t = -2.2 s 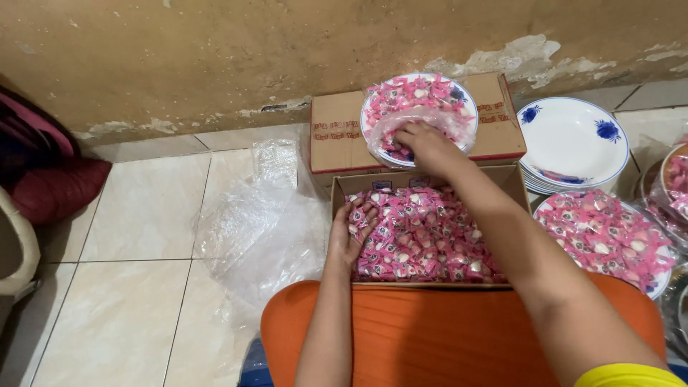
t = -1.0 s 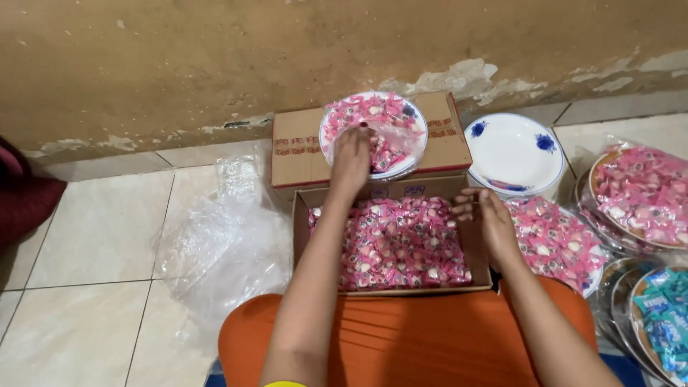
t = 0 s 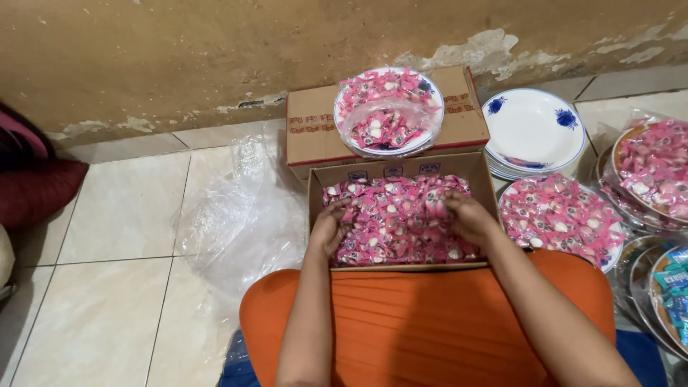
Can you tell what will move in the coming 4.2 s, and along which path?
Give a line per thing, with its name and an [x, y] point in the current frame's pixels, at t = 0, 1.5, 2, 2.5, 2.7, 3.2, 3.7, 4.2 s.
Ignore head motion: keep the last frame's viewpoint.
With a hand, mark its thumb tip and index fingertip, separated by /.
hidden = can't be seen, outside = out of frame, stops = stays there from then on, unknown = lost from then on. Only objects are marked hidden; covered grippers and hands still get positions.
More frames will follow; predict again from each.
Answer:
handful of pink wrapped candies: [344, 215] [347, 223] [342, 219] [341, 213] [346, 210] [380, 127] hidden hidden
handful of pink wrapped candies: [444, 209] [426, 212] [428, 144] hidden hidden hidden hidden hidden
left hand: [343, 212]/[348, 200] [349, 214]/[354, 202] [343, 201]/[337, 201] [332, 197]/[337, 199] [337, 197]/[341, 196] [405, 143]/[400, 126] [407, 136]/[400, 122] [413, 136]/[402, 115]
right hand: [442, 202]/[440, 195] [415, 207]/[421, 207] [423, 148]/[420, 142] [379, 153]/[376, 127] [414, 180]/[409, 159] [470, 191]/[470, 182] [462, 203]/[457, 199] [454, 210]/[450, 202]

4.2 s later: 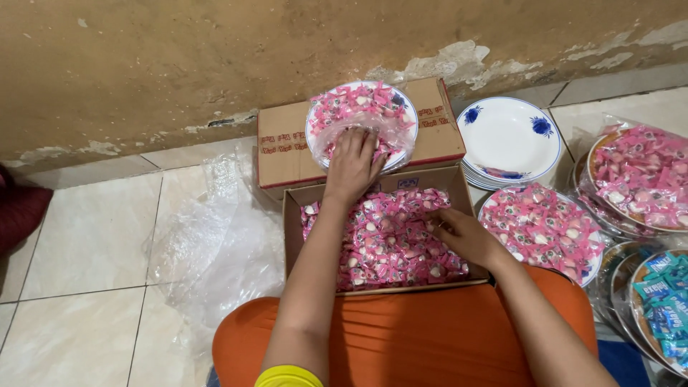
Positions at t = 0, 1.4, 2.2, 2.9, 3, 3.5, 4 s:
handful of pink wrapped candies: hidden hidden [443, 218] [434, 215] [433, 218] [423, 215] [413, 221]
left hand: [386, 154]/[374, 133] [339, 253]/[326, 235] [323, 235]/[325, 210] [325, 233]/[325, 225] [325, 235]/[326, 226] [313, 221]/[314, 218] [315, 219]/[317, 216]
right hand: [431, 230]/[427, 220] [422, 238]/[414, 210] [439, 203]/[438, 197] [445, 191]/[431, 194] [443, 192]/[430, 197] [420, 206]/[417, 194] [404, 229]/[406, 218]

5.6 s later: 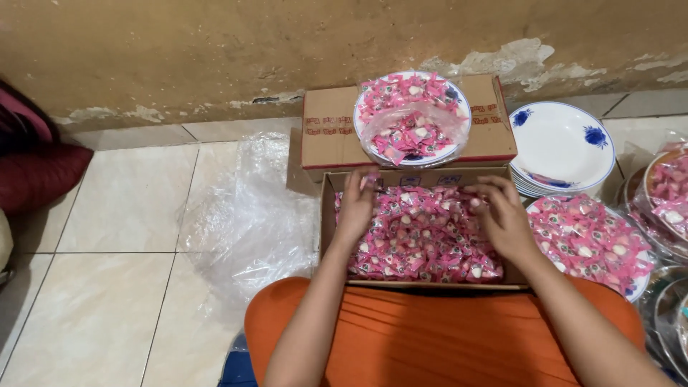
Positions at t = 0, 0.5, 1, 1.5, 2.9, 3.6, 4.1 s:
clear plastic bag: [413, 119] [413, 119] [405, 105] [411, 109] [408, 117] [407, 115] [412, 109]
handful of pink wrapped candies: [369, 182] [406, 122] hidden hidden hidden hidden hidden
left hand: [373, 184]/[380, 175] [421, 143]/[430, 127] [419, 147]/[430, 125] [427, 141]/[423, 121] [415, 142]/[418, 136] [422, 163]/[416, 138] [429, 154]/[420, 128]
right hand: [473, 200]/[469, 187] [478, 186]/[480, 175] [439, 108]/[436, 103] [443, 127]/[440, 121] [444, 111]/[440, 107] [443, 112]/[440, 104] [445, 118]/[441, 106]

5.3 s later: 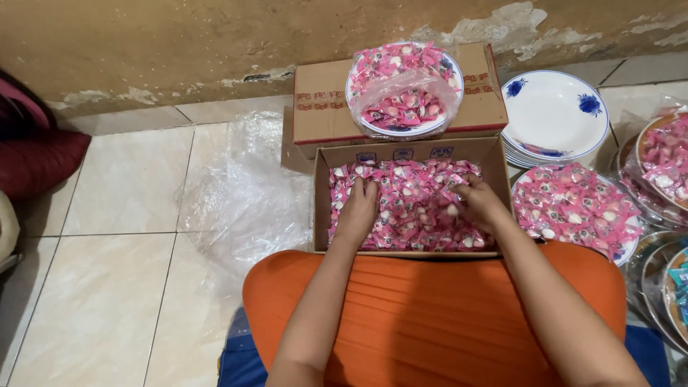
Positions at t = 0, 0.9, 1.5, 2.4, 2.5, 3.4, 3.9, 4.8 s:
handful of pink wrapped candies: [369, 188] [355, 195] [358, 194] [355, 191] [362, 186] hidden hidden hidden
handful of pink wrapped candies: [451, 197] [452, 189] [427, 200] [422, 107] hidden hidden hidden hidden
handful of pink wrapped candies: hidden hidden hidden hidden hidden hidden [444, 202] [454, 187]
left hand: [372, 203]/[374, 190] [350, 185]/[350, 187] [348, 178]/[356, 179] [344, 180]/[351, 176] [353, 183]/[357, 171] [384, 214]/[376, 193] [363, 224]/[375, 199] [362, 194]/[356, 184]
right hand: [453, 188]/[458, 179] [441, 196]/[441, 190] [426, 211]/[422, 200] [416, 131]/[416, 102] [443, 171]/[446, 150] [431, 229]/[426, 210] [439, 207]/[430, 196] [470, 179]/[454, 173]

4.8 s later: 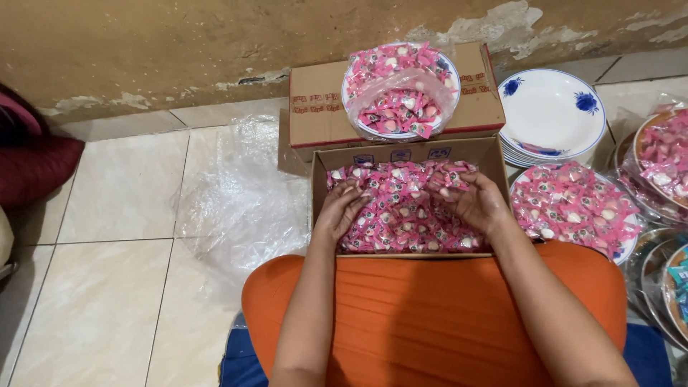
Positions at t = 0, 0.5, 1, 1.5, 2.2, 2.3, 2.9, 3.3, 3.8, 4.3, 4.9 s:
handful of pink wrapped candies: [451, 183] [447, 163] [423, 99] hidden hidden hidden hidden hidden hidden hidden hidden
handful of pink wrapped candies: [353, 191] [347, 187] [343, 186] [389, 115] hidden hidden hidden hidden hidden hidden hidden
left hand: [360, 192]/[354, 182] [350, 185]/[345, 180] [349, 182]/[343, 176] [399, 127]/[398, 105] [425, 131]/[405, 94] [426, 131]/[405, 93] [356, 115]/[352, 109] [349, 135]/[342, 131] [358, 136]/[350, 124] [352, 151]/[351, 149] [358, 154]/[354, 153]
right hand: [467, 174]/[451, 169] [438, 162]/[439, 148] [429, 101]/[429, 85] [500, 164]/[492, 156] [488, 165]/[484, 161] [489, 162]/[484, 160] [462, 118]/[461, 110] [450, 126]/[457, 117] [432, 136]/[456, 115] [450, 123]/[460, 121] [469, 125]/[475, 119]

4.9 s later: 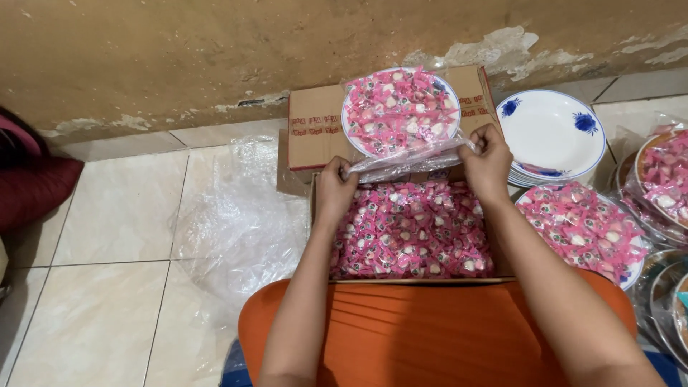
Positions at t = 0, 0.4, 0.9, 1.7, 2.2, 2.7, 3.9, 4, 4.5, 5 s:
left hand: [355, 176]/[350, 175] [359, 222]/[352, 213] [358, 221]/[360, 211] [394, 157]/[394, 151] [399, 164]/[392, 146] [387, 164]/[384, 154] [353, 168]/[349, 156] [357, 177]/[352, 165] [366, 177]/[354, 184] [367, 191]/[358, 189]
right hand: [464, 147]/[470, 141] [441, 203]/[444, 196] [418, 224]/[413, 208] [421, 160]/[426, 156] [411, 153]/[417, 147] [446, 151]/[449, 137] [481, 147]/[481, 139] [482, 151]/[486, 145] [468, 169]/[479, 166] [483, 173]/[487, 171]

